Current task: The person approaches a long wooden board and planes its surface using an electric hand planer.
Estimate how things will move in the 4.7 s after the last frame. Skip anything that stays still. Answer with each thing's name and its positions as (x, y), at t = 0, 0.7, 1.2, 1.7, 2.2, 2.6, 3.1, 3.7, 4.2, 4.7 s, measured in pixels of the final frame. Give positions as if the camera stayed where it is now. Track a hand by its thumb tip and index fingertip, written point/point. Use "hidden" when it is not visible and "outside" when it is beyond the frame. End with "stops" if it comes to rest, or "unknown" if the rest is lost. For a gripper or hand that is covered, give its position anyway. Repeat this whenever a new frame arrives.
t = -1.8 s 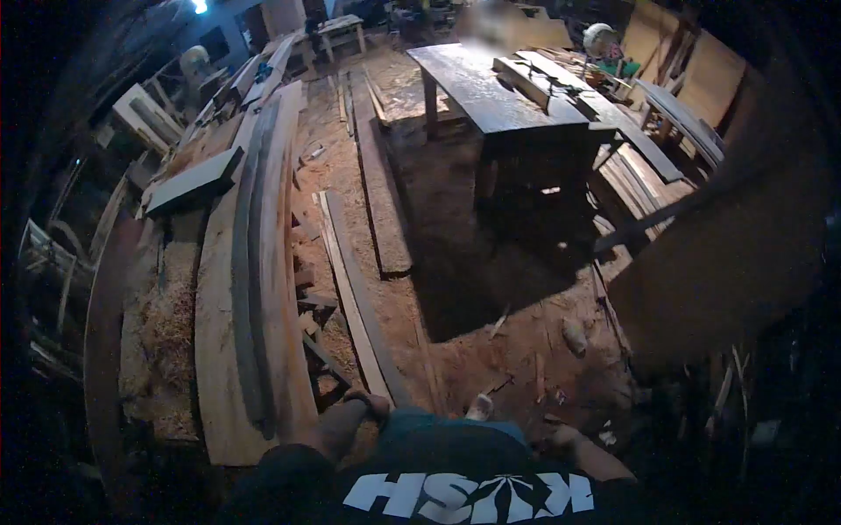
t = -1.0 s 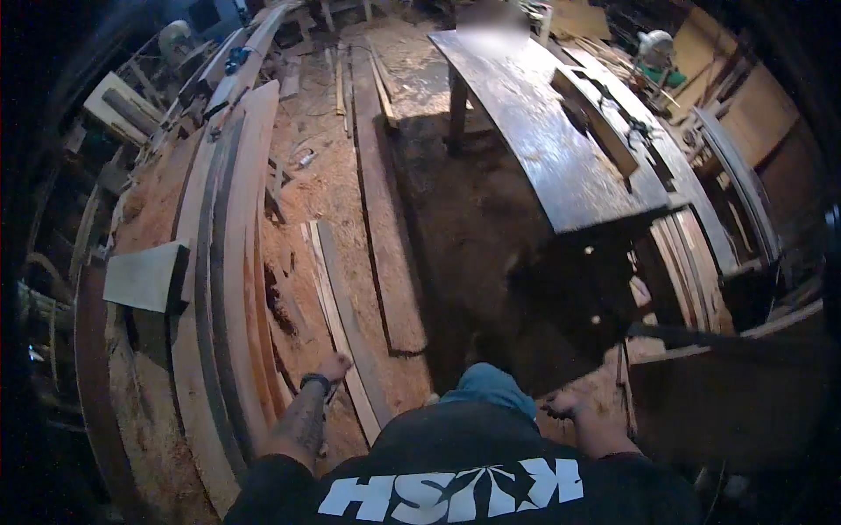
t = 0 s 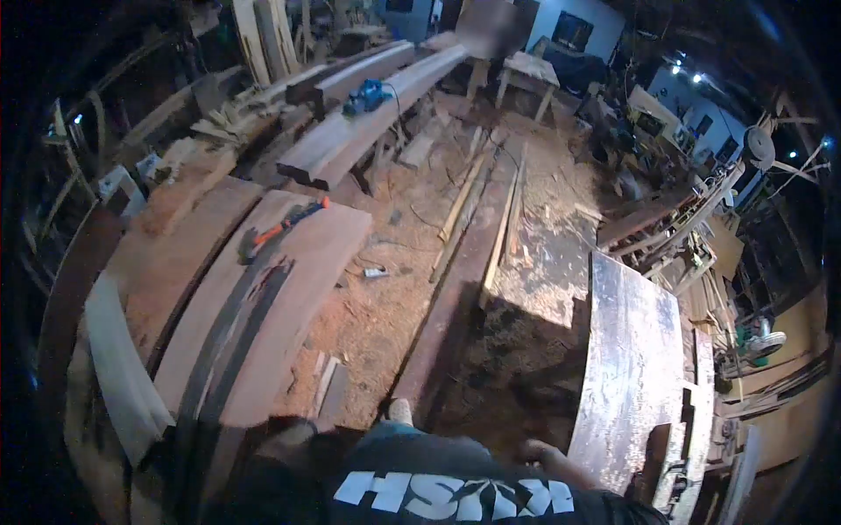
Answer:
blue electric hand planer: (368, 97) (368, 97) (368, 97) (365, 95) (366, 107) (391, 84) (372, 93) (326, 131) (296, 158) (360, 103)
black power cord: (398, 125) (398, 125) (398, 125) (398, 125) (398, 125) (398, 125) (398, 125) (374, 171) (350, 198) (348, 204)
left hand: (336, 414)/(333, 418) (416, 235)/(413, 237) (394, 164)/(390, 170) (390, 142)/(387, 148) (383, 157)/(378, 161) (338, 156)/(336, 164) (341, 155)/(343, 166) (407, 189)/(409, 196) (403, 191)/(409, 196) (406, 171)/(405, 175)
right hand: (514, 449)/(515, 449) (524, 284)/(527, 290) (471, 186)/(472, 185) (386, 83)/(380, 77) (369, 86)/(364, 93) (393, 69)/(390, 74) (375, 76)/(373, 81) (324, 106)/(327, 111) (295, 126)/(298, 135) (367, 83)/(365, 88)

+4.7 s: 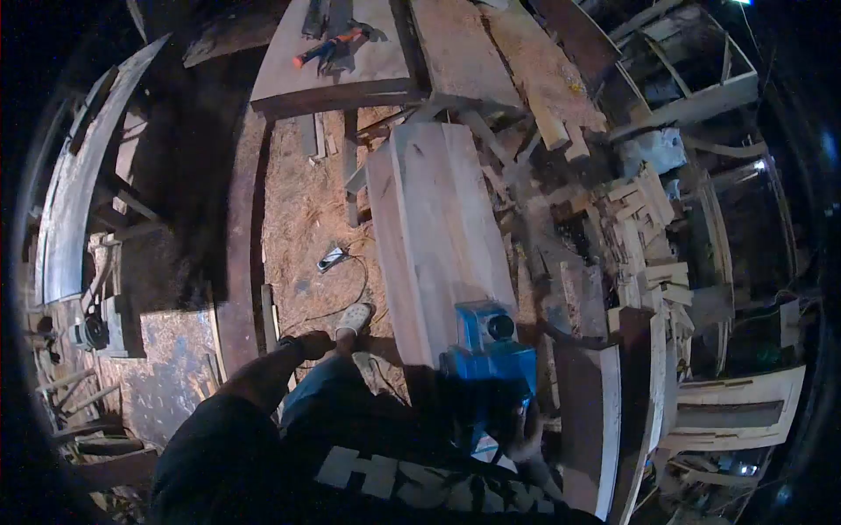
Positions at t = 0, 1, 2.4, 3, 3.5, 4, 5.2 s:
blue electric hand planer: (490, 374) (436, 122) (440, 151) (480, 316) (440, 146) (473, 265) (437, 131)
black power cord: (382, 251) (380, 245) (382, 266) (385, 270) (387, 273) (402, 353) (380, 248)
left hand: (329, 348)/(331, 346) (290, 349)/(290, 346) (297, 343)/(294, 342) (335, 356)/(330, 355) (303, 345)/(304, 343) (316, 330)/(320, 329) (295, 341)/(295, 341)
right hand: (514, 409)/(507, 397) (448, 76)/(446, 100) (450, 108)/(448, 127) (500, 333)/(498, 328) (449, 103)/(453, 121) (500, 254)/(491, 267) (451, 85)/(451, 108)

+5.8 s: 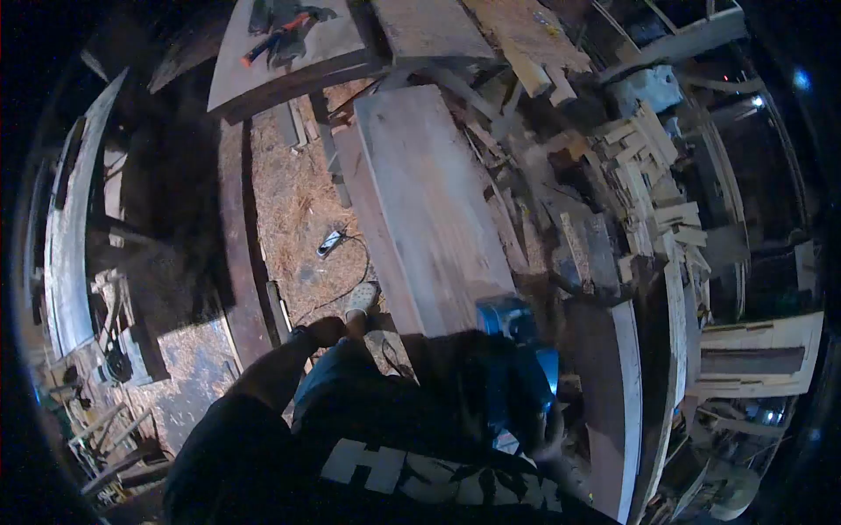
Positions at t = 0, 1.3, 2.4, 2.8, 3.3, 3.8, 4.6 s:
blue electric hand planer: (516, 371) (413, 88) (467, 326) (409, 179) (387, 88) (471, 357) (436, 317)
black power cord: hidden (367, 229) (378, 278) (383, 300) (357, 210) stops
left hand: (341, 336)/(342, 335) (306, 328)/(308, 323) (470, 259)/(452, 234) (319, 291)/(302, 289) (284, 338)/(283, 332) (324, 324)/(321, 321) (315, 347)/(319, 340)
right hand: (528, 413)/(538, 392) (413, 49)/(416, 60) (477, 346)/(484, 325) (415, 158)/(427, 174) (385, 44)/(396, 63) (496, 383)/(494, 368) (449, 320)/(449, 325)

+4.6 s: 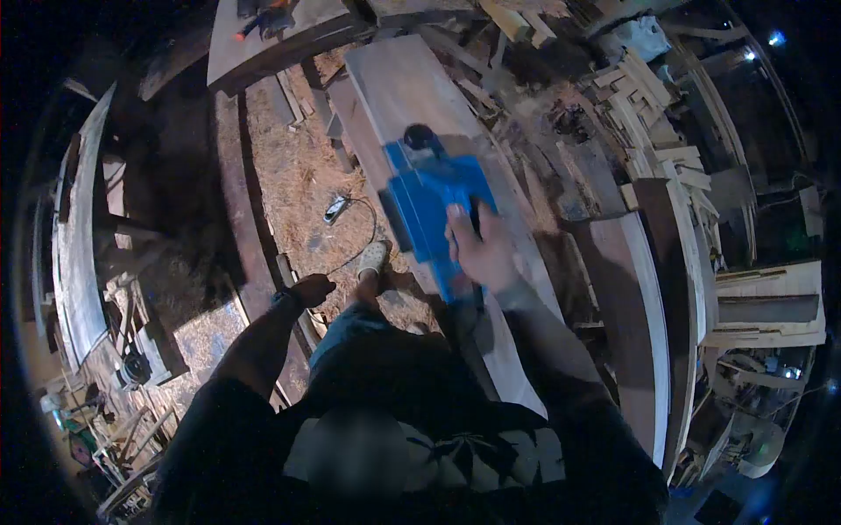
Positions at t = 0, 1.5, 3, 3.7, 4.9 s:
blue electric hand planer: (439, 210) (541, 334) (515, 224) (501, 163) (552, 319)
left hand: (326, 296)/(330, 289) (534, 299)/(541, 291) (370, 113)/(362, 108) (381, 110)/(375, 113) (370, 109)/(376, 114)
right hand: (452, 209)/(454, 220) (557, 372)/(561, 347) (541, 244)/(538, 235) (519, 163)/(516, 171) (580, 353)/(581, 334)

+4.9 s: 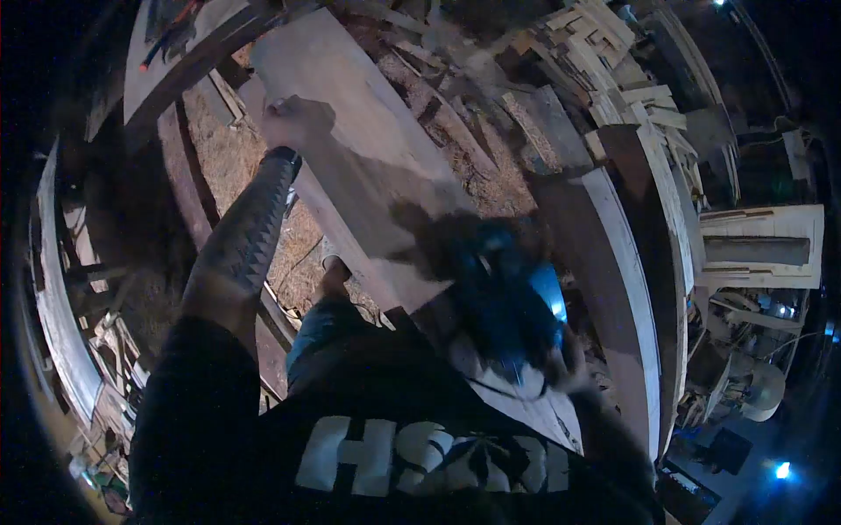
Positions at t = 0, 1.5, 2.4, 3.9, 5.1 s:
blue electric hand planer: (510, 304) (315, 19) (499, 305) (533, 377) (516, 348)
left hand: (285, 101)/(293, 105) (289, 108)/(285, 105) (272, 100)/(294, 101) (336, 151)/(321, 146) (504, 288)/(497, 256)
right hand: (545, 340)/(545, 318) outside/(319, 1) (537, 331)/(530, 325) (562, 417)/(563, 391) (533, 356)/(527, 350)

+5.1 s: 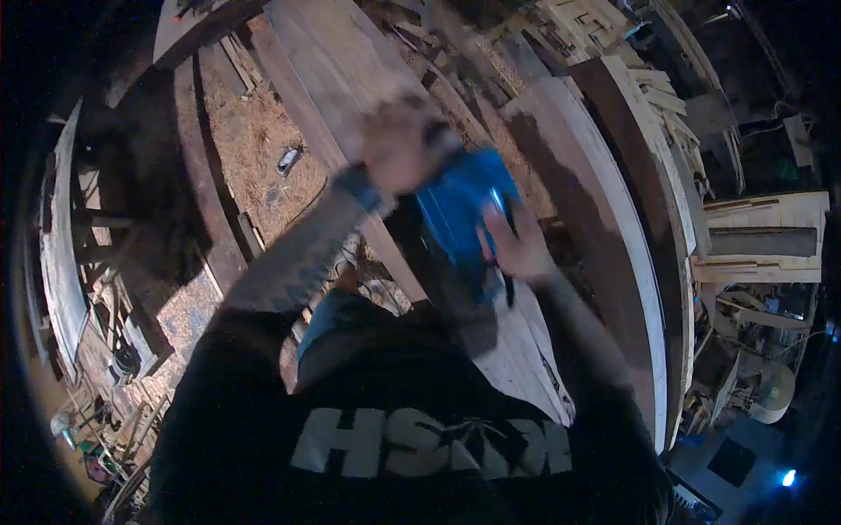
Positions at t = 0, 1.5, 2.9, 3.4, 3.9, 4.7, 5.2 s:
blue electric hand planer: (467, 207) (370, 103) (362, 125) (424, 249) (543, 417) (350, 138) (451, 278)
black power cord: hidden (381, 238) (390, 258) (407, 324) (397, 300) (380, 259) (433, 339)
left hand: (448, 140)/(438, 108) (358, 292)/(345, 295) (335, 326)/(324, 326) (342, 346)/(332, 346) (412, 378)/(402, 368) (355, 352)/(342, 352) (366, 365)/(359, 365)
right hand: (483, 208)/(481, 216) (364, 59)/(373, 74) (350, 79)/(367, 95) (440, 231)/(439, 235) (562, 459)/(566, 437) (334, 93)/(352, 108) (461, 260)/(461, 255)

